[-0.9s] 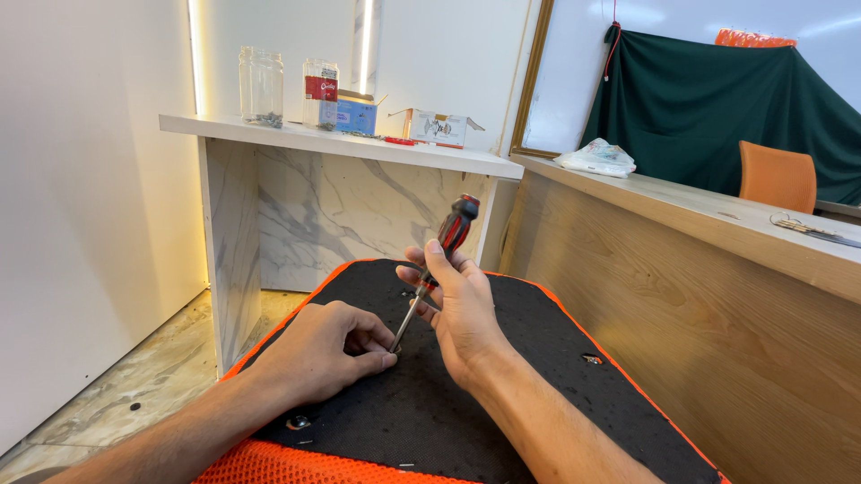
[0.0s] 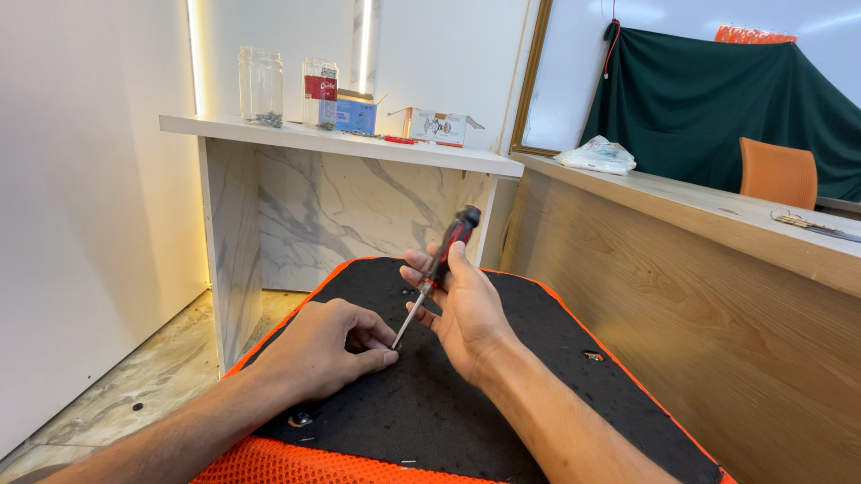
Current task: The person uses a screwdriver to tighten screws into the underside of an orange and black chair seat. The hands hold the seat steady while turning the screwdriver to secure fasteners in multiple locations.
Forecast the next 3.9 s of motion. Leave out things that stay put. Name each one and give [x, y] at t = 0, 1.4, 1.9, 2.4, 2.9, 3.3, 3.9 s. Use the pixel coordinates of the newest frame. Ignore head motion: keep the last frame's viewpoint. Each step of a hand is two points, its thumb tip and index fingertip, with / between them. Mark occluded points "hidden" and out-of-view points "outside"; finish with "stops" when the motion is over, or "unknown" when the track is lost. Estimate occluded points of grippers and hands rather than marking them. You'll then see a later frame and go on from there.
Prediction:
left hand: [392, 358]/[390, 346] [389, 370]/[374, 335] stops
right hand: [460, 243]/[430, 251] [447, 244]/[424, 254] [425, 242]/[423, 250] [444, 239]/[430, 249] [454, 241]/[441, 249] [433, 245]/[429, 253] [438, 241]/[418, 251]

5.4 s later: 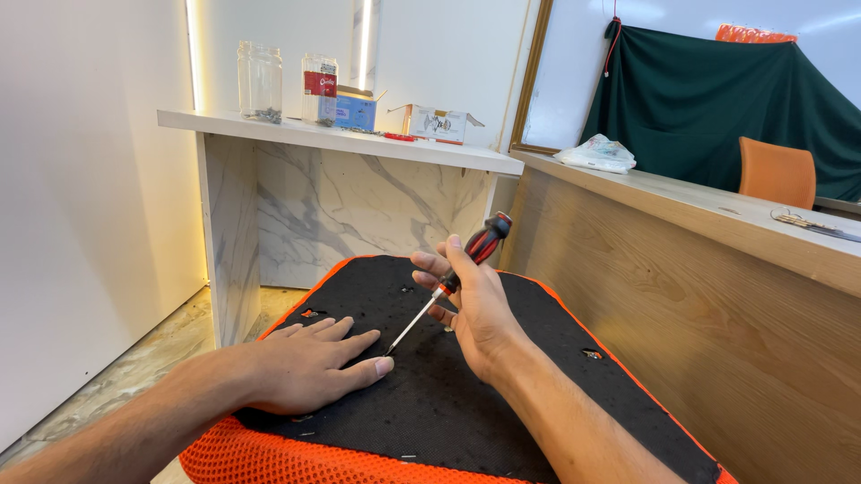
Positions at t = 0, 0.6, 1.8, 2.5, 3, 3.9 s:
red and black screwdriver: [451, 281] [439, 272] [510, 285] [511, 304] [500, 287] [514, 308]
left hand: [385, 366]/[370, 332] [385, 365]/[370, 334] [415, 359]/[389, 331] [460, 331]/[454, 319] [450, 338]/[452, 326] [452, 340]/[452, 319]
right hand: [458, 242]/[439, 251] [441, 240]/[423, 257] [524, 251]/[507, 259] [548, 257]/[528, 279] [533, 247]/[528, 250] [532, 260]/[528, 266]

